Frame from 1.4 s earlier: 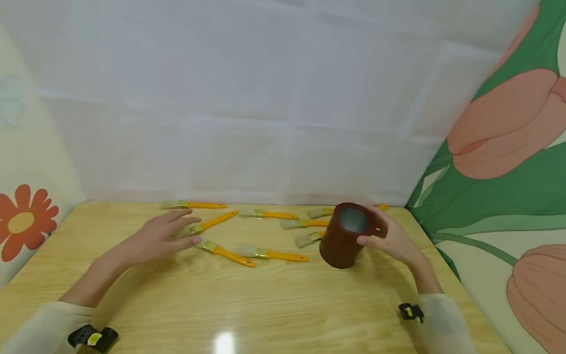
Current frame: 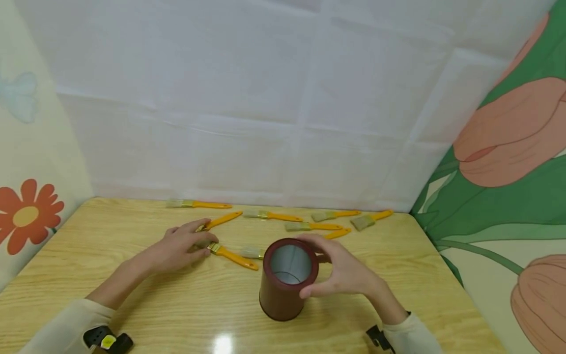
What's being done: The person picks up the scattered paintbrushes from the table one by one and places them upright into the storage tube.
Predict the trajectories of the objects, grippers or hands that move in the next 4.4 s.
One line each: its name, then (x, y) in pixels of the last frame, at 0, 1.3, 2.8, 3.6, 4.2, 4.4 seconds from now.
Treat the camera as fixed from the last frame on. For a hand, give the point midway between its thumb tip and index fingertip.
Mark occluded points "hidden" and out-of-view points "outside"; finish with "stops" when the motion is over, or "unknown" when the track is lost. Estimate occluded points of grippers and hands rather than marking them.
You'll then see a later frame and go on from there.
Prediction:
dark red storage tube with handle: hidden (283, 284) (275, 290) (272, 291) (272, 290) (276, 285)
yellow-handled paintbrush: (226, 254) (219, 247) (252, 235) (274, 263) (276, 261) (293, 266)

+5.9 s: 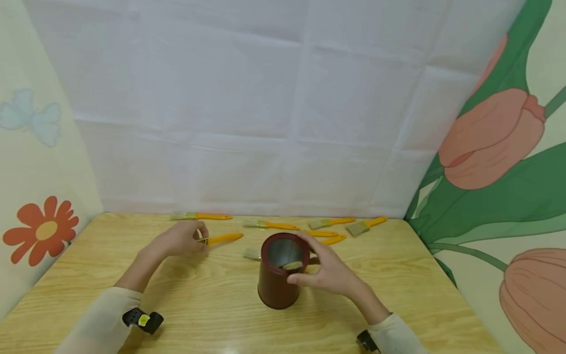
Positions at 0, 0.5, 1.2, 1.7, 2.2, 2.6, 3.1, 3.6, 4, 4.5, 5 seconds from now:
yellow-handled paintbrush: (212, 240) (216, 216) (215, 207) (229, 208) (253, 219) (270, 240) (276, 248) (278, 251) (281, 252) (283, 257) (283, 257)
left hand: (198, 245) (202, 214) (207, 203) (222, 201) (243, 218) (261, 237) (270, 254) (272, 260) (277, 256) (276, 244) (253, 218)

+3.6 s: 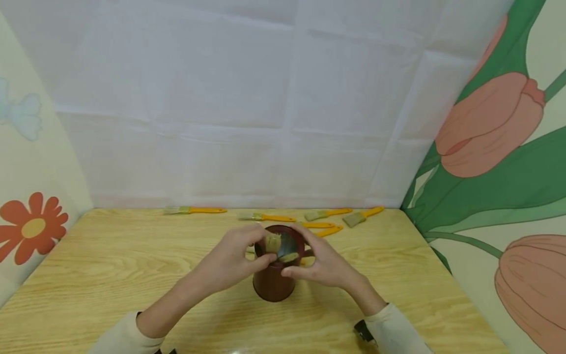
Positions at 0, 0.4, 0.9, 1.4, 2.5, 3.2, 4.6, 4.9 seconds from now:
yellow-handled paintbrush: (195, 210) (195, 210) (195, 210) (195, 210) (195, 210) (195, 213) (192, 200) (199, 192)
left hand: (265, 256) (271, 252) (269, 239) (246, 213) (176, 208) (170, 213) (182, 190) (188, 183)

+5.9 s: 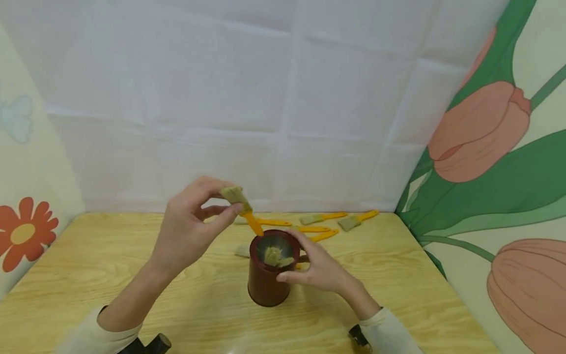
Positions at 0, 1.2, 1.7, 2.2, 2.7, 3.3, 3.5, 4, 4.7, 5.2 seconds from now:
yellow-handled paintbrush: (245, 210) (262, 243) (265, 252) stops
yellow-handled paintbrush: (243, 252) (243, 252) (243, 252) (243, 252) (243, 252) (243, 252) (243, 252) (245, 252) (247, 222) (249, 214)
left hand: (231, 204) (259, 247) (262, 257) (262, 244) (240, 228) (242, 249) (240, 252) (238, 252) (235, 213) (235, 198)

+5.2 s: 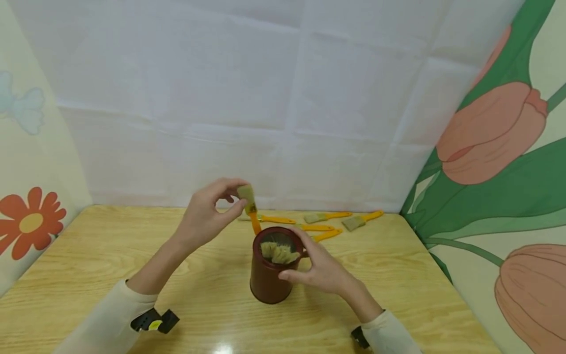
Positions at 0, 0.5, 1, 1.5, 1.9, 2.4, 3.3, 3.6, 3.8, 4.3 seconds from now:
yellow-handled paintbrush: (252, 210) (244, 201) (265, 231) (264, 235) (268, 236) (269, 240) (268, 245) stops
left hand: (238, 195) (227, 188) (258, 220) (260, 233) (262, 236) (262, 246) (248, 224) (238, 216) (237, 213) (246, 211)

